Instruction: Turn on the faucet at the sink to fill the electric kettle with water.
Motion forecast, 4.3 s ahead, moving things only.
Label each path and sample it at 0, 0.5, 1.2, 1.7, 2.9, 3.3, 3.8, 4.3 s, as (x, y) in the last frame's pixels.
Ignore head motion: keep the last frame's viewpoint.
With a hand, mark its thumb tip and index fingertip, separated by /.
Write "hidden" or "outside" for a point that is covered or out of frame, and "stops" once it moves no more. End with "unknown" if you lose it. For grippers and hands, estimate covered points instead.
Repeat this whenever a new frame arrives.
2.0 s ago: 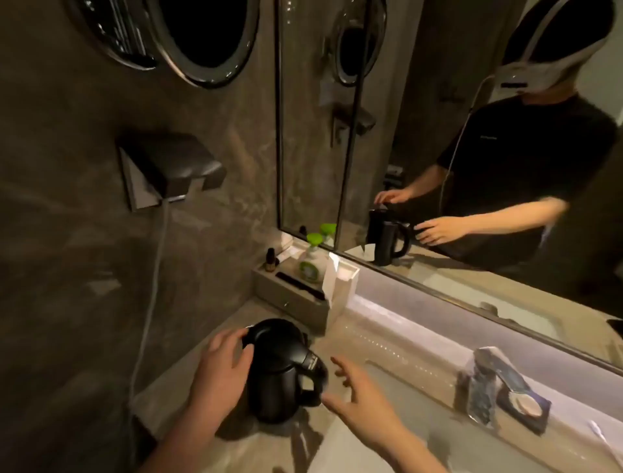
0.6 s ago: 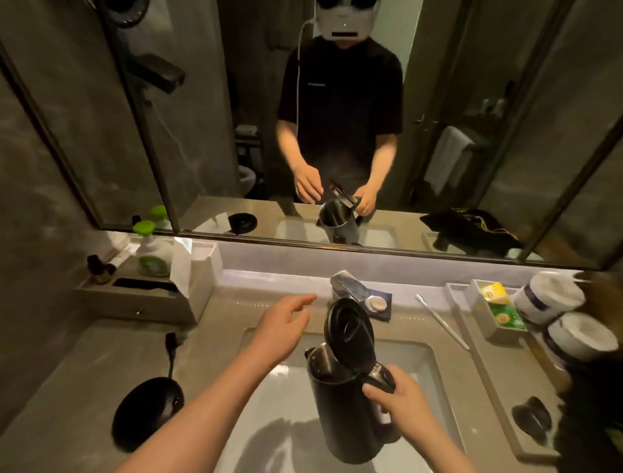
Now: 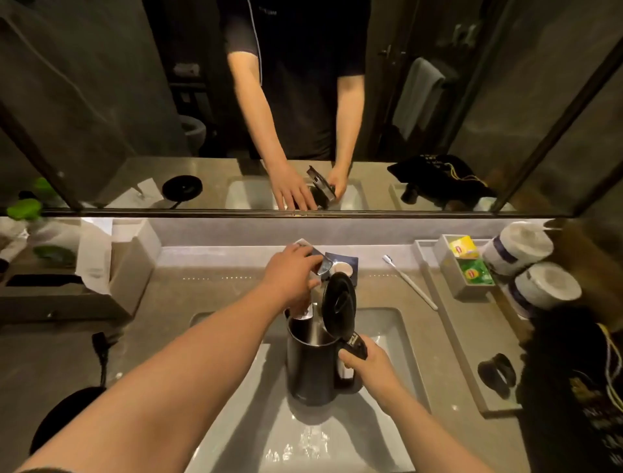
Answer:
left hand: (319, 277)/(320, 261) (317, 259)/(315, 257) (299, 273)/(312, 252) (299, 275)/(310, 250) stops
right hand: (339, 354)/(339, 344) (334, 345)/(334, 334) (331, 344)/(334, 335) (330, 343)/(334, 335) (327, 348)/(332, 341) stops

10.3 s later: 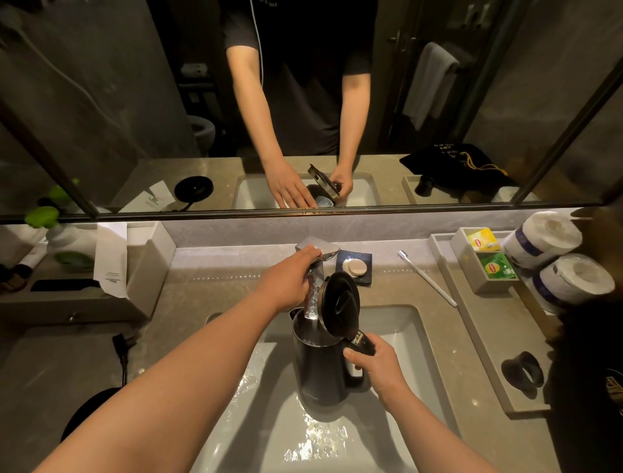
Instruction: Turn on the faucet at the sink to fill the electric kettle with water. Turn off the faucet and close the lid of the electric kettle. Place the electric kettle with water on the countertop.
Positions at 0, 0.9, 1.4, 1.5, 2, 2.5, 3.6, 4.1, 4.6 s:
black electric kettle: (323, 354) (323, 355) (323, 356) (323, 355) (325, 363) (317, 380) (243, 392) (44, 450) (27, 440)
left hand: (309, 277)/(321, 249) (309, 276)/(319, 248) (308, 275)/(320, 248) (306, 274)/(320, 248) (307, 268)/(320, 251) (292, 329)/(296, 306) (182, 367)/(195, 349) outside outside
right hand: (343, 350)/(348, 341) (343, 353)/(348, 344) (342, 352)/(348, 344) (342, 353)/(349, 345) (346, 365)/(353, 357) (342, 380)/(346, 367) (280, 387)/(282, 362) (107, 418)/(112, 392) (78, 411)/(78, 385)

